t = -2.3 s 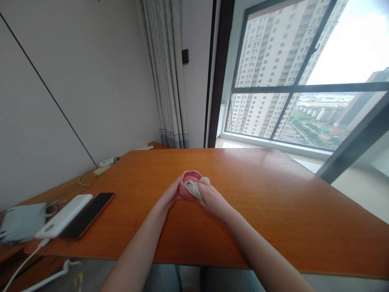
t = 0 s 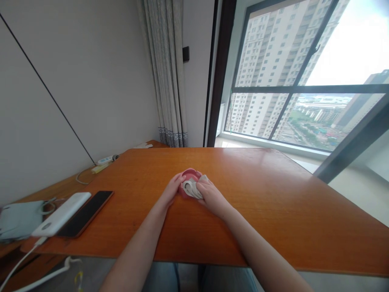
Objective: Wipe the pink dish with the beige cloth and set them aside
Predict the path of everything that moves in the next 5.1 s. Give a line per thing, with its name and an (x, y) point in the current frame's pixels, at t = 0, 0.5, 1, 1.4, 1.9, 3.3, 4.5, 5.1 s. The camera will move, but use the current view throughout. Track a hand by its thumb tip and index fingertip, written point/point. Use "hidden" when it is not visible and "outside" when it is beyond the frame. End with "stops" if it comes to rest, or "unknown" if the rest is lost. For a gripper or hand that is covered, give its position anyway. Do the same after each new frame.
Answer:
pink dish: hidden (195, 180) (194, 181) (193, 182) (197, 178) hidden (190, 181) (186, 174)
beige cloth: (193, 188) (195, 184) (194, 190) (193, 188) (195, 186) (196, 185) (213, 168) (193, 177)
right hand: (195, 196)/(194, 194) (197, 191)/(195, 190) (196, 197)/(194, 194) (196, 196)/(194, 194) (199, 194)/(197, 194) (201, 193)/(197, 194) (218, 176)/(220, 166) (200, 190)/(193, 177)

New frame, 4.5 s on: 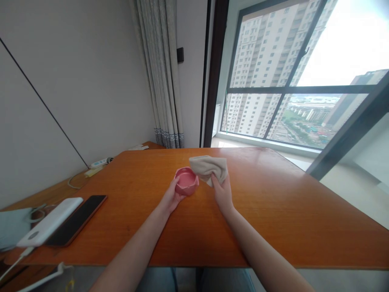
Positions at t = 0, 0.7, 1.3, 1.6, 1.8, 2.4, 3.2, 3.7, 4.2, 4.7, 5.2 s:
pink dish: (187, 182) (182, 175) (199, 199) (189, 183) (193, 186) (190, 186) (189, 185) (196, 195) (186, 184) (193, 194) (188, 182)
beige cloth: (209, 168) (189, 178) (201, 182) (194, 177) (201, 177) (198, 176) (195, 178) (201, 176) (195, 178) (198, 180) (213, 177)
left hand: (180, 177)/(185, 174) (181, 176)/(182, 172) (191, 183)/(200, 183) (186, 179)/(186, 170) (186, 178)/(193, 173) (186, 178)/(186, 175) (186, 179)/(182, 176) (191, 183)/(195, 180) (180, 175)/(186, 172) (187, 180)/(194, 181) (180, 176)/(186, 174)
right hand: (214, 176)/(216, 166) (196, 191)/(189, 178) (208, 182)/(200, 177) (200, 187)/(196, 175) (205, 186)/(202, 175) (202, 184)/(202, 172) (198, 186)/(198, 175) (204, 181)/(204, 175) (195, 190)/(195, 175) (204, 188)/(199, 174) (220, 173)/(217, 167)

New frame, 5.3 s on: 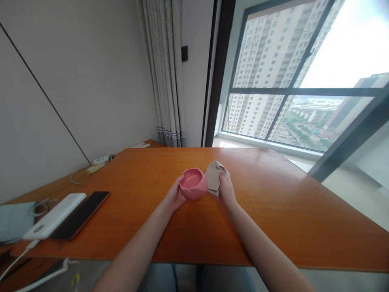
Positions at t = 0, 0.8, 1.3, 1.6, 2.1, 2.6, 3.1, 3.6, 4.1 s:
pink dish: (193, 184) (194, 184) (191, 182) (193, 180) (196, 178) (200, 200) (195, 183) (198, 196) (191, 177)
beige cloth: (215, 177) (209, 173) (203, 175) (207, 171) (211, 179) (202, 179) (209, 175) (202, 176) (207, 178)
left hand: (185, 175)/(192, 174) (187, 176)/(194, 175) (185, 176)/(193, 174) (186, 176)/(193, 174) (184, 175)/(187, 169) (193, 184)/(201, 185) (191, 180)/(192, 172) (193, 184)/(197, 182) (187, 177)/(183, 171)
right hand: (220, 172)/(218, 167) (209, 179)/(217, 168) (203, 187)/(204, 177) (207, 181)/(203, 170) (205, 179)/(207, 170) (205, 183)/(200, 180) (203, 182)/(204, 171) (204, 182)/(199, 178) (199, 183)/(203, 171)

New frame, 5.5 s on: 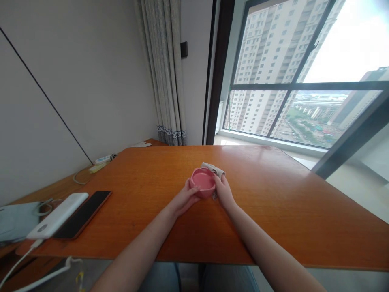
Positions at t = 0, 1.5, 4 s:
pink dish: (202, 182) (199, 194) (200, 184)
beige cloth: (215, 171) hidden (208, 204)
left hand: (198, 183)/(199, 174) (191, 179)/(197, 180) (187, 175)/(194, 178)

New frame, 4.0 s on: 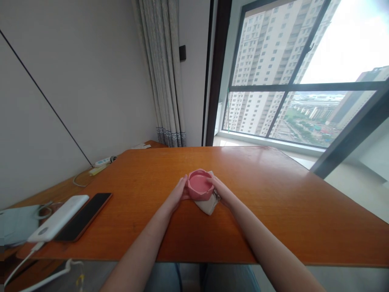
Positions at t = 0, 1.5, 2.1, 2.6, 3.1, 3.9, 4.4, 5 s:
pink dish: (200, 185) (208, 182) (252, 173) stops
beige cloth: (208, 204) (196, 203) (196, 203) (196, 203) (195, 200) (194, 182) (193, 182) (194, 179)
left hand: (187, 176)/(194, 179) (178, 173)/(193, 179) (181, 173)/(191, 182) (198, 188)/(198, 187) (206, 213)/(204, 209) (167, 177)/(163, 173) (172, 183)/(169, 183) (172, 182)/(173, 182)
right hand: (206, 179)/(202, 175) (216, 174)/(213, 177) (262, 169)/(259, 172) (263, 173)/(257, 178) (233, 167)/(229, 166) (223, 176)/(222, 172) (215, 190)/(215, 183) (221, 184)/(219, 179)

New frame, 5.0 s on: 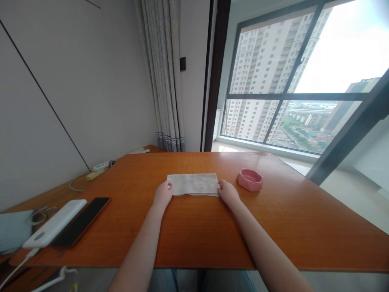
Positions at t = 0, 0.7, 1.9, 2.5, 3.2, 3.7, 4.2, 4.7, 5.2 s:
beige cloth: (193, 184) (194, 186) (192, 187) (196, 190) (199, 190) (199, 190) (199, 193) (208, 198) (259, 205)
left hand: (171, 187)/(172, 186) (169, 188)/(170, 184) (174, 182)/(175, 178) (204, 209)/(203, 187) (196, 204)/(195, 188) (197, 203)/(195, 190) (195, 194)/(191, 184) (195, 195)/(194, 187) (195, 199)/(194, 189)
right hand: (220, 189)/(217, 185) (222, 193)/(218, 191) (195, 197)/(199, 185) (202, 186)/(202, 179) (208, 189)/(207, 182) (212, 195)/(208, 187) (208, 190)/(212, 193) (219, 192)/(214, 187) (273, 199)/(275, 188)

